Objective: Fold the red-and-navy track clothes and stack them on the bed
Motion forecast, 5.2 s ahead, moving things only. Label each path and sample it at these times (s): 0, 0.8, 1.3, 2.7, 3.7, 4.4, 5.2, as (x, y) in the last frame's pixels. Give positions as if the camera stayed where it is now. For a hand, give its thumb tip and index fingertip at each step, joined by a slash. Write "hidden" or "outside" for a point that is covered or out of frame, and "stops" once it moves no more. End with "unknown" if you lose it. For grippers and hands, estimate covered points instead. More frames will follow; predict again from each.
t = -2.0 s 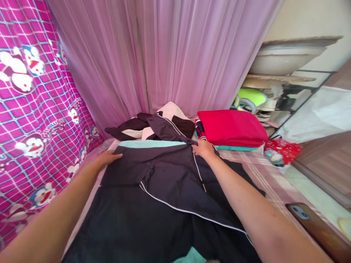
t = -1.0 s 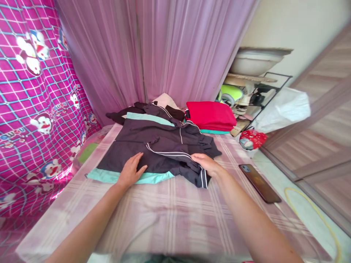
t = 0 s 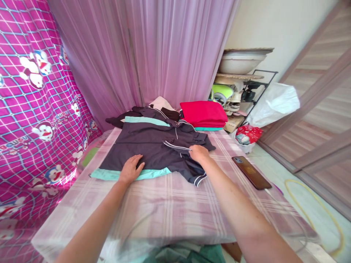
left hand: (144, 162)/(143, 156) (142, 160)/(142, 155) (145, 163)/(145, 157) (135, 154)/(132, 148) (125, 154)/(122, 150) (129, 157)/(126, 150) (115, 154)/(109, 159)
right hand: (187, 153)/(187, 151) (181, 160)/(180, 161) (176, 152)/(174, 146) (188, 153)/(190, 148) (200, 136)/(205, 142) (195, 137)/(197, 132) (187, 149)/(189, 144)

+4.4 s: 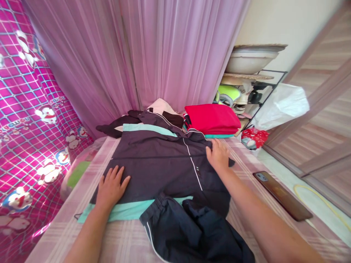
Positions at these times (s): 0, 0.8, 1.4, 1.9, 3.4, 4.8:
left hand: (127, 178)/(123, 168) (109, 177)/(101, 183) (107, 178)/(100, 182) (101, 207)/(94, 191) (146, 200)/(148, 188) (130, 205)/(133, 202)
right hand: (208, 149)/(209, 142) (198, 163)/(199, 155) (199, 163)/(199, 156) (215, 198)/(205, 194) (180, 196)/(173, 186) (178, 212)/(170, 195)

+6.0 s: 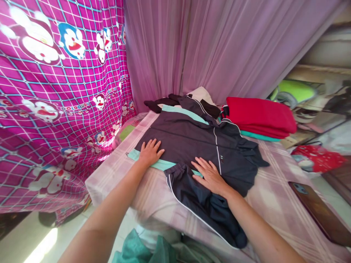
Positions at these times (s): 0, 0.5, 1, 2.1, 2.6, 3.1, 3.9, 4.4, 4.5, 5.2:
left hand: (163, 149)/(160, 141) (162, 142)/(158, 138) (170, 144)/(167, 136) (169, 143)/(167, 135) (169, 143)/(167, 136) (200, 149)/(197, 140) (154, 135)/(150, 129) stops
right hand: (192, 174)/(190, 163) (192, 174)/(190, 163) (206, 153)/(205, 146) (219, 156)/(220, 148) (233, 164)/(233, 157) (232, 165)/(232, 157) (232, 165)/(231, 157) (232, 165)/(231, 158) (232, 165)/(231, 158) (252, 152)/(255, 150)

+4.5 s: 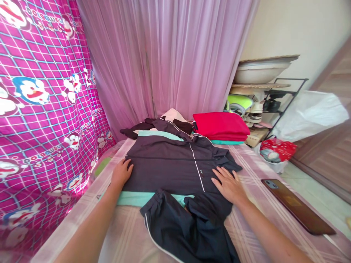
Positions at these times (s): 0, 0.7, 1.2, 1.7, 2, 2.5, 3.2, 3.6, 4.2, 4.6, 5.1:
left hand: (131, 164)/(130, 160) (131, 164)/(130, 160) (131, 164)/(130, 160) (133, 162)/(132, 159) (137, 163)/(132, 158) (143, 173)/(143, 164) (139, 176)/(142, 174) (150, 199)/(151, 197) (150, 193)/(147, 190) (153, 190)/(159, 183) (169, 205)/(169, 192)
right hand: (214, 178)/(212, 170) (226, 160)/(229, 158) (225, 158)/(226, 158) (226, 161)/(227, 160) (213, 162)/(215, 152) (212, 175)/(211, 169) (231, 182)/(225, 178) (232, 189)/(227, 185) stops

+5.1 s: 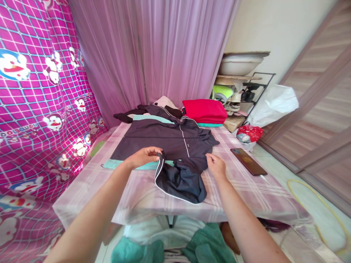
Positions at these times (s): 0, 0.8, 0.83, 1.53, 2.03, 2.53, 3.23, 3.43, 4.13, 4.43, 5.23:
left hand: (161, 160)/(161, 155) (163, 159)/(167, 152) (163, 159)/(167, 152) (136, 135)/(133, 136) (114, 129)/(113, 127) (122, 96)/(120, 95) (173, 163)/(170, 160) (175, 161)/(172, 160) (172, 165)/(171, 165) (173, 166)/(172, 167) (163, 148)/(162, 150)
right hand: (207, 156)/(204, 155) (207, 156)/(203, 155) (207, 156)/(203, 155) (204, 158)/(199, 154) (202, 154)/(201, 156) (203, 153)/(202, 159) (202, 151)/(201, 155) (203, 150)/(202, 154) (204, 149)/(202, 144) (176, 153)/(173, 147) (178, 144)/(175, 145)

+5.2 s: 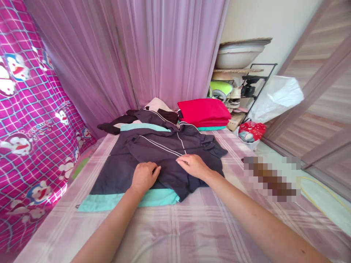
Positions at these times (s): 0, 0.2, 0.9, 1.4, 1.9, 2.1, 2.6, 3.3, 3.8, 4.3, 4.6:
left hand: (159, 169)/(159, 170) (156, 164)/(154, 156) (158, 167)/(152, 159) (157, 166)/(152, 158) (157, 149)/(154, 143) (152, 146)/(149, 139) (147, 143)/(145, 139) (147, 143)/(143, 138) (185, 181)/(182, 170) (180, 188)/(175, 173) (179, 188)/(175, 174)
right hand: (178, 162)/(174, 163) (164, 145)/(162, 147) (146, 139)/(145, 137) (171, 164)/(169, 156) (170, 164)/(168, 156) (169, 164)/(168, 156) (169, 164)/(166, 156) (188, 170)/(182, 162) (188, 169)/(182, 162) (188, 169)/(182, 163) (195, 169)/(190, 166)

